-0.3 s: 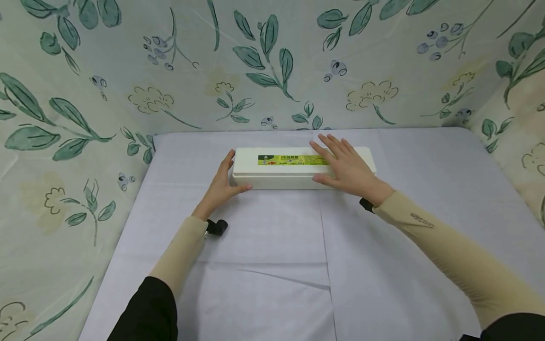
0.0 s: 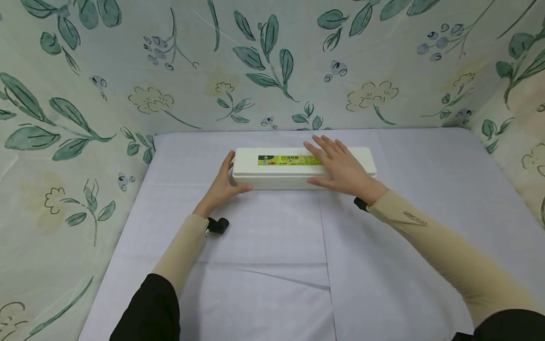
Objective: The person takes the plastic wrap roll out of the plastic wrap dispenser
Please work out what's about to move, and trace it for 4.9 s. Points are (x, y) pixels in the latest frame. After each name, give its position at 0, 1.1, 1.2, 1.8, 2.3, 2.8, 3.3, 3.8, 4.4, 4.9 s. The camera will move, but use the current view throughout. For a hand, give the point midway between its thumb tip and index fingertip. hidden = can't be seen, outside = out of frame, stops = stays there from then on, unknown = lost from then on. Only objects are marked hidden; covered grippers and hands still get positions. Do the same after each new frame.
right hand: (312, 162) (300, 165) unknown

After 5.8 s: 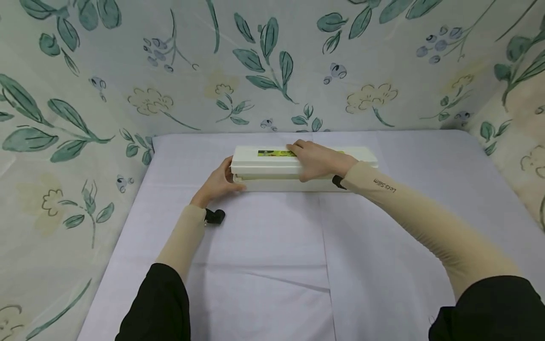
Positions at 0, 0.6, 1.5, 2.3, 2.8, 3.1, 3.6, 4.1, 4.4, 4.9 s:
white dispenser lid with yellow-green label: (304, 157) (304, 158) (310, 151) (345, 155) (372, 158) (391, 162) (413, 165) (424, 168) (431, 171) (444, 175)
right hand: (298, 160) (298, 161) (303, 155) (336, 159) (363, 162) (382, 163) (402, 165) (413, 168) (419, 170) (433, 172)

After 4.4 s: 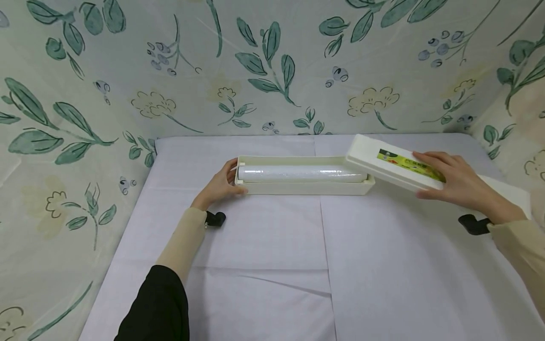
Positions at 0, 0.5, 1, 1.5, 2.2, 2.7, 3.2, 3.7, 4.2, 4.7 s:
white dispenser lid with yellow-green label: (433, 174) (446, 178) (455, 182) (458, 187) (458, 196) stops
right hand: (421, 174) (435, 175) (447, 178) (451, 183) (450, 191) (450, 193) (450, 192) (444, 174) (418, 162) (385, 155)

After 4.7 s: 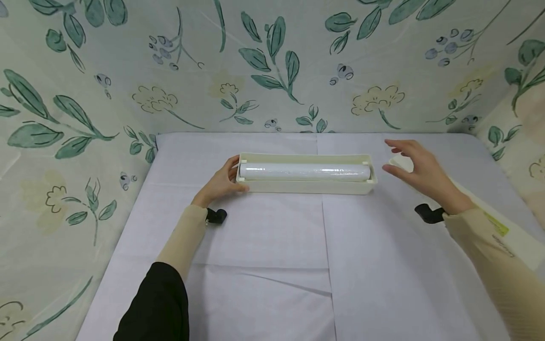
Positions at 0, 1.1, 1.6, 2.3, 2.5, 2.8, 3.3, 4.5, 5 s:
plastic wrap roll: (305, 170) (305, 170) (305, 170) (305, 170) (305, 170) (305, 171) (305, 171) (311, 158) (327, 155)
right hand: (390, 155) (327, 160) (311, 165) (300, 170) (298, 170) (297, 171) (295, 170) (301, 157) (318, 153)

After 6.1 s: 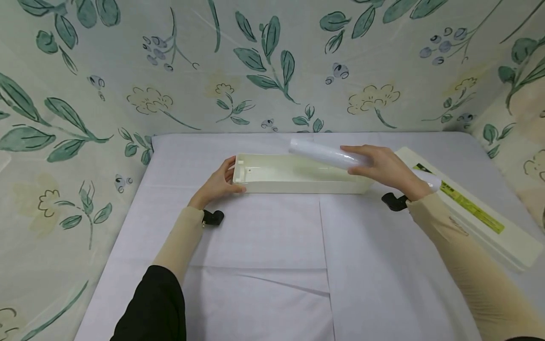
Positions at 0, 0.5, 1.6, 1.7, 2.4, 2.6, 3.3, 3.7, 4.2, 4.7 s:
plastic wrap roll: (362, 163) (383, 166) (411, 177) (414, 178) (427, 186) (428, 188) (420, 194) stops
right hand: (350, 160) (370, 161) (402, 169) (405, 170) (421, 175) (421, 177) (413, 184) stops

